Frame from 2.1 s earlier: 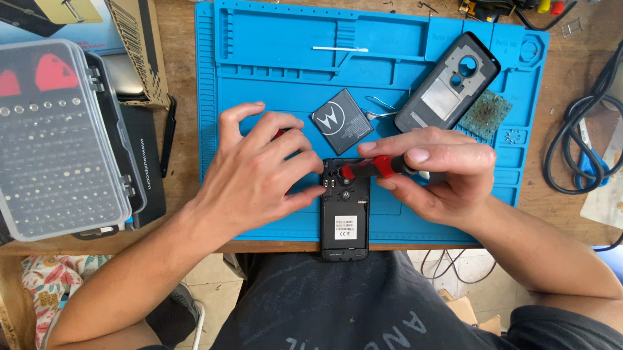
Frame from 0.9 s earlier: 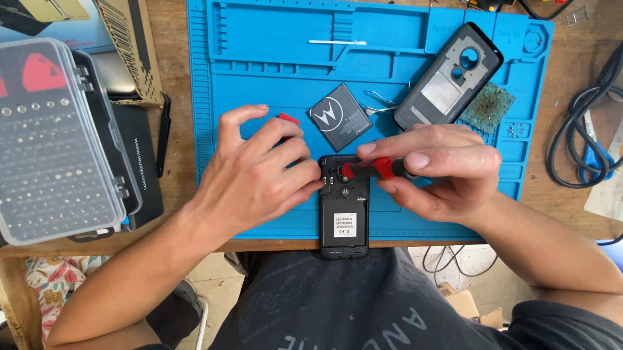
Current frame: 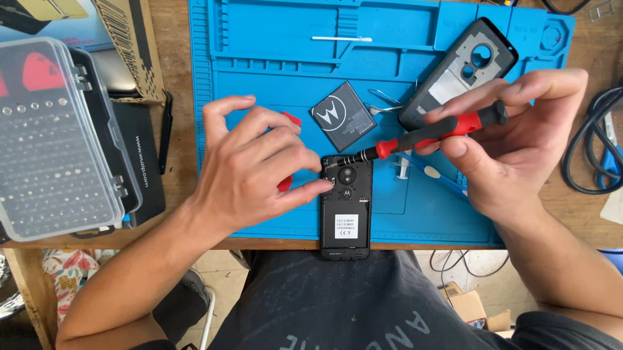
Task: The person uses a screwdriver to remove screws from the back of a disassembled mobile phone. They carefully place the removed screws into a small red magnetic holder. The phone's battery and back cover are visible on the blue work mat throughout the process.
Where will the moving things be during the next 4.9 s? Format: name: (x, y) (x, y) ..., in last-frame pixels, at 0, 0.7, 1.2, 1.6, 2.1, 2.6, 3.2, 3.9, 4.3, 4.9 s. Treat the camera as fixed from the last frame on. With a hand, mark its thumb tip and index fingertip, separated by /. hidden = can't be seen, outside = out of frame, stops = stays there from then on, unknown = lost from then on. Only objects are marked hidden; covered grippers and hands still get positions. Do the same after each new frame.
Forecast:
red and black precision screwdriver: (416, 140) (456, 122) (469, 117) (470, 123) (472, 124) (471, 125) (468, 124) (461, 126) (464, 131) (461, 135)
left hand: (339, 177)/(308, 172) (331, 168)/(318, 173) (327, 158)/(319, 170) (326, 156)/(327, 173) (328, 155)/(328, 173) (330, 163)/(321, 175) (319, 149)/(322, 177) (314, 156)/(317, 178) (317, 157)/(321, 178) (325, 165)/(313, 179)
right hand: (449, 142)/(515, 101) (488, 126)/(559, 88) (502, 124)/(575, 89) (491, 131)/(581, 92) (489, 135)/(583, 93) (489, 134)/(584, 97) (487, 131)/(584, 93) (485, 129)/(581, 99) (481, 139)/(586, 102) (471, 142)/(574, 115)

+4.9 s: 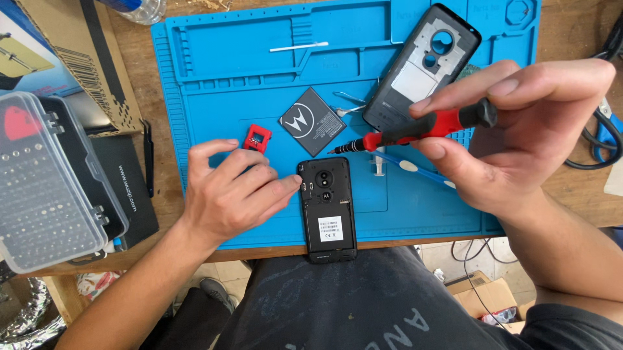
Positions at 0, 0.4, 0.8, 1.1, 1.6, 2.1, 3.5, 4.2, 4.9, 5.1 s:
red and black precision screwdriver: (409, 133) (413, 136) (417, 138) (417, 138) (337, 161) (341, 151) (361, 158) (362, 162) (366, 170) (366, 177)
left hand: (297, 173)/(288, 188) (300, 171)/(291, 187) (300, 169)/(291, 188) (283, 163)/(281, 180) (262, 148)/(244, 185) (267, 166)/(251, 176) (281, 171)/(268, 176) (281, 171)/(267, 178) (284, 180)/(271, 180) (283, 185)/(265, 176)
right hand: (421, 138)/(513, 101) (420, 145)/(513, 103) (421, 149)/(520, 106) (425, 151)/(518, 107) (363, 178)/(409, 132) (366, 161)/(416, 115) (399, 163)/(451, 115) (396, 171)/(454, 124) (398, 183)/(414, 151) (407, 175)/(424, 149)

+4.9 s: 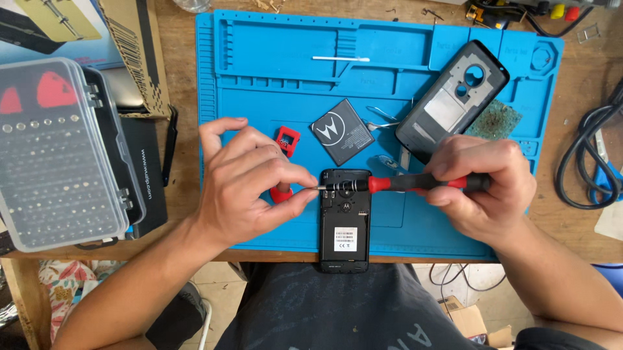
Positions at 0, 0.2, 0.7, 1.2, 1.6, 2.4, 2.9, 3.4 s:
red and black precision screwdriver: (403, 184) (403, 190) (414, 187) (411, 189) (408, 191) (404, 186) (402, 184) (411, 171)
left hand: (320, 184)/(308, 182) (318, 189)/(302, 178) (324, 197)/(307, 196) (325, 196)/(309, 198) (320, 191)/(309, 199) (311, 183)/(302, 199) (307, 183)/(297, 199) (305, 180)/(296, 176)
right hand: (436, 199)/(452, 171) (449, 193)/(464, 171) (461, 191)/(479, 169) (455, 194)/(475, 172) (451, 198)/(470, 177) (422, 200)/(465, 170) (434, 195)/(457, 165) (443, 173)/(497, 142)

